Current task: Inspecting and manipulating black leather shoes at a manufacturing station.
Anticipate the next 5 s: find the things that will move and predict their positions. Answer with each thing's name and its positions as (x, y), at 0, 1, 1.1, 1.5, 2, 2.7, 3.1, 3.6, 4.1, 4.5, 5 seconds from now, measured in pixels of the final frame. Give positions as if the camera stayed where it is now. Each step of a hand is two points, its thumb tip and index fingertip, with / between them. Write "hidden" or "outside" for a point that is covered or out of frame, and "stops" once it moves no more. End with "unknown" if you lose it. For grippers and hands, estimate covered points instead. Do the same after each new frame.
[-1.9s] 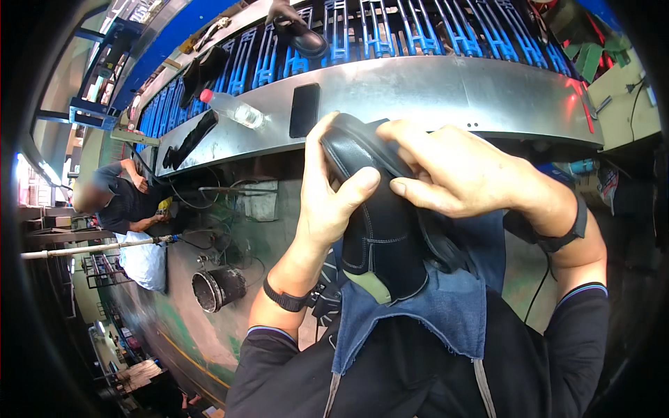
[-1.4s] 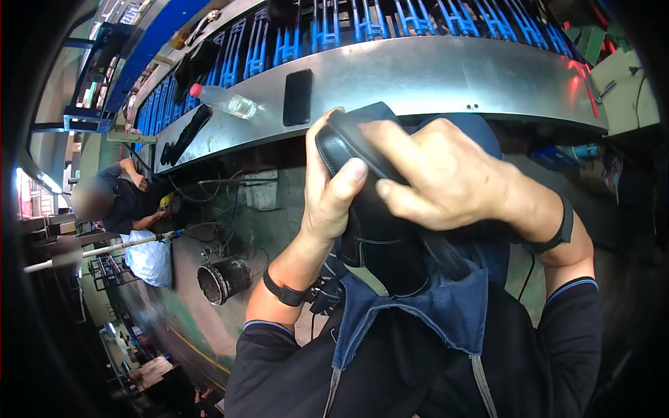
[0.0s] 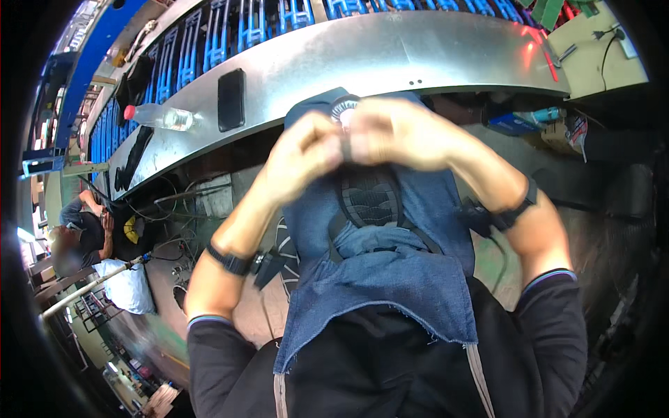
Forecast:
black leather shoe on green last: (366, 178) (361, 106) (361, 108) (367, 139) (357, 179) (344, 185) (366, 158) (377, 138) (356, 163) (411, 132) (432, 137)
left hand: (338, 147)/(340, 143) (346, 121)/(345, 112) (346, 121)/(345, 109) (348, 183)/(342, 136) (340, 228)/(356, 129) (359, 214)/(311, 143) (370, 148)/(345, 96) (370, 113)/(352, 83) (350, 153)/(326, 126) (365, 182)/(385, 190) (413, 180)/(400, 121)
right hand: (353, 151)/(358, 148) (361, 119)/(372, 97) (361, 123)/(372, 98) (382, 190)/(348, 125) (374, 185)/(348, 159) (335, 202)/(316, 90) (366, 136)/(368, 69) (372, 99)/(359, 80) (358, 154)/(376, 99) (500, 109)/(469, 90) (483, 108)/(454, 103)

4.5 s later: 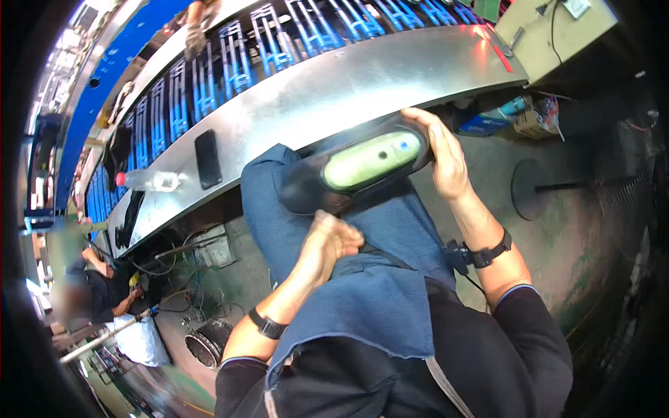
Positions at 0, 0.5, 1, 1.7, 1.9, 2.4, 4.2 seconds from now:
black leather shoe on green last: (355, 167) (383, 161) (291, 75) (193, 82) stops
black leather shoe on green last: hidden hidden outside (404, 5) (397, 42) (385, 51) (345, 209)
black rubber sole: hidden hidden hidden outside outside outside (246, 239)
left hand: (327, 218)/(350, 221) (375, 207)/(351, 157) (286, 76)/(273, 74) (269, 61)/(271, 33) outside outside (175, 213)/(224, 180)
right hand: (435, 123)/(405, 113) (427, 125)/(401, 126) (402, 33)/(403, 33) (422, 13)/(421, 19) (428, 79)/(437, 60) (416, 95)/(422, 68) (399, 205)/(369, 180)

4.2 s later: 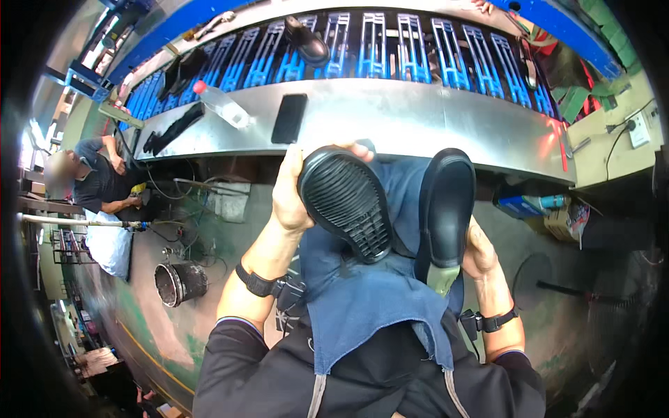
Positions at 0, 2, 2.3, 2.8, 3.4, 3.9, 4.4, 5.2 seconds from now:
black leather shoe on green last: (445, 214) (444, 241) (452, 235) (484, 228) (472, 226) (483, 234) (403, 188) (401, 228)
black rubber sole: (346, 203) (401, 214) (410, 205) (436, 202) (426, 188) (448, 194) (417, 151) (426, 211)
left hand: (289, 144)/(354, 143) (412, 261)/(406, 195) (427, 251)/(409, 176) (440, 230)/(454, 158) (435, 199)/(452, 149) (449, 216)/(464, 159) (405, 172)/(374, 128) (362, 204)/(395, 180)
right hand: (472, 230)/(445, 203) (442, 244)/(412, 242) (450, 238)/(416, 232) (472, 210)/(433, 198) (474, 214)/(426, 203) (471, 216)/(433, 201) (418, 200)/(418, 192) (425, 188)/(403, 153)

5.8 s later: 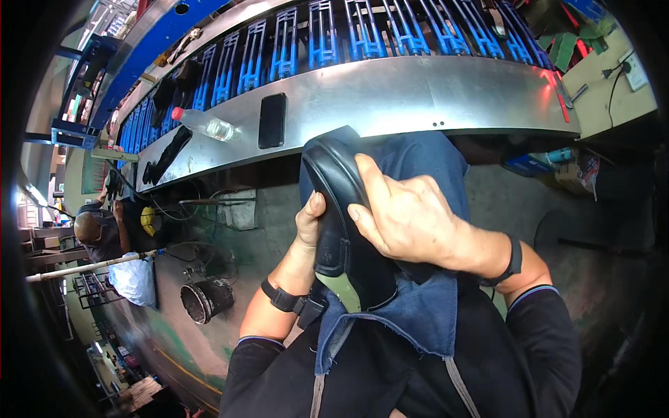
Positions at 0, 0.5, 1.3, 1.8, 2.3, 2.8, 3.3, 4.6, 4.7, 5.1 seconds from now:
black leather shoe on green last: (349, 230) (376, 173) (394, 180) (395, 171) (394, 152) (401, 197) (381, 191) (392, 193) (392, 194) (385, 197)
black rubber sole: (366, 193) (408, 165) (411, 226) (404, 204) (400, 173) (399, 232) (400, 339) (392, 143) (392, 142) (387, 135)
left hand: (313, 195)/(351, 172) (348, 132)/(376, 135) (401, 238)/(403, 234) (395, 222)/(393, 206) (384, 158)/(378, 144) (394, 223)/(383, 151) (321, 304)/(271, 186) (399, 145)/(385, 126) (400, 149)/(384, 126) (392, 165)/(370, 139)
right hand: (361, 211)/(365, 160) (393, 245)/(366, 214) (424, 233)/(426, 223) (418, 217)/(416, 191) (396, 154)/(400, 135) (408, 191)/(384, 168) (528, 233)/(459, 96) (405, 136)/(403, 119) (405, 139)/(405, 118) (397, 155)/(409, 127)

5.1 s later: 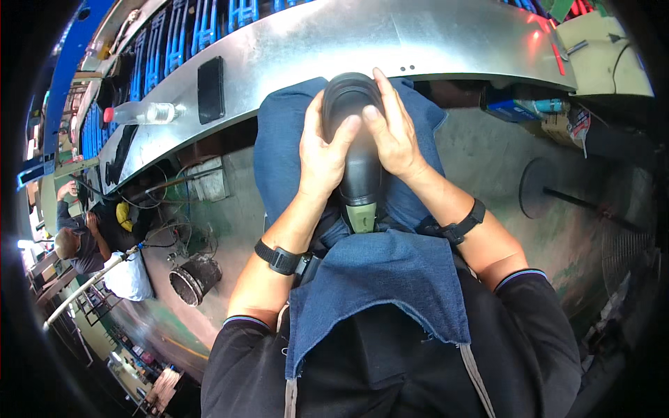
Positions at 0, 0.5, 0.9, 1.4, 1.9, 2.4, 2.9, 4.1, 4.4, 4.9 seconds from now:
black leather shoe on green last: (355, 155) (344, 151) (423, 158) (356, 21) outside outside stops
black rubber sole: (351, 82) (327, 77) (430, 128) (376, 27) outside (221, 9) stops
black leather shoe on green last: outside outside outside outside outside (467, 25) (517, 127) (304, 280) (330, 309) (313, 357)
black rubber sole: hidden hidden hidden hidden hidden hidden (280, 166) (238, 224) (275, 238) (293, 222)
left hand: (358, 123)/(327, 91) (329, 131)/(317, 109) (377, 202)/(367, 143) (353, 30)/(331, 11) outside unknown
right hand: (364, 109)/(378, 71) (369, 140)/(381, 99) (505, 143)/(479, 117) outside/(426, 6) outside (464, 86)/(488, 61) (549, 53)/(541, 21) (392, 192)/(337, 193) (399, 243)/(353, 227) (400, 234)/(354, 224)

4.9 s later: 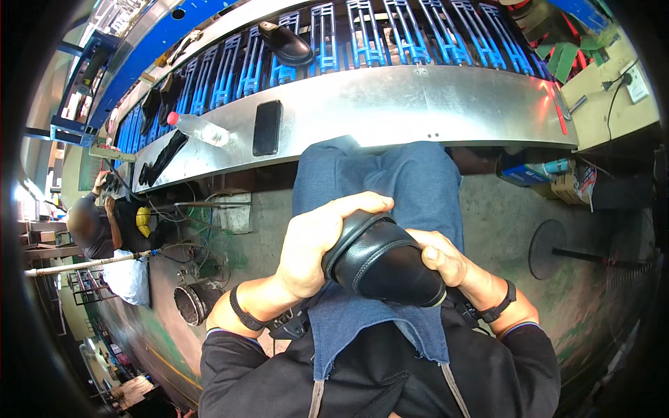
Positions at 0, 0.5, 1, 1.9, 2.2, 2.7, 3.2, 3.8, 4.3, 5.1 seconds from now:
black leather shoe on green last: (393, 265) (397, 263) (408, 262) (461, 259) (456, 256) (457, 263) (344, 217) (306, 289) (318, 301) (368, 212)
black rubber sole: (348, 235) (353, 242) (362, 239) (393, 209) (392, 199) (410, 208) (371, 157) (351, 215) (358, 235) (392, 176)
left hand: (331, 223)/(378, 207) (337, 231)/(380, 214) (375, 284)/(376, 214) (411, 264)/(398, 172) (388, 236)/(391, 168) (409, 260)/(416, 185) (324, 189)/(332, 155) (321, 224)/(288, 147) (319, 224)/(298, 153) (343, 139)/(360, 143)
right hand: (425, 249)/(387, 249) (425, 249)/(389, 250) (424, 247)/(393, 252) (456, 208)/(407, 200) (458, 212)/(408, 204) (458, 212)/(410, 204) (360, 240)/(376, 190) (344, 233)/(326, 178) (350, 230)/(326, 188) (387, 253)/(355, 239)

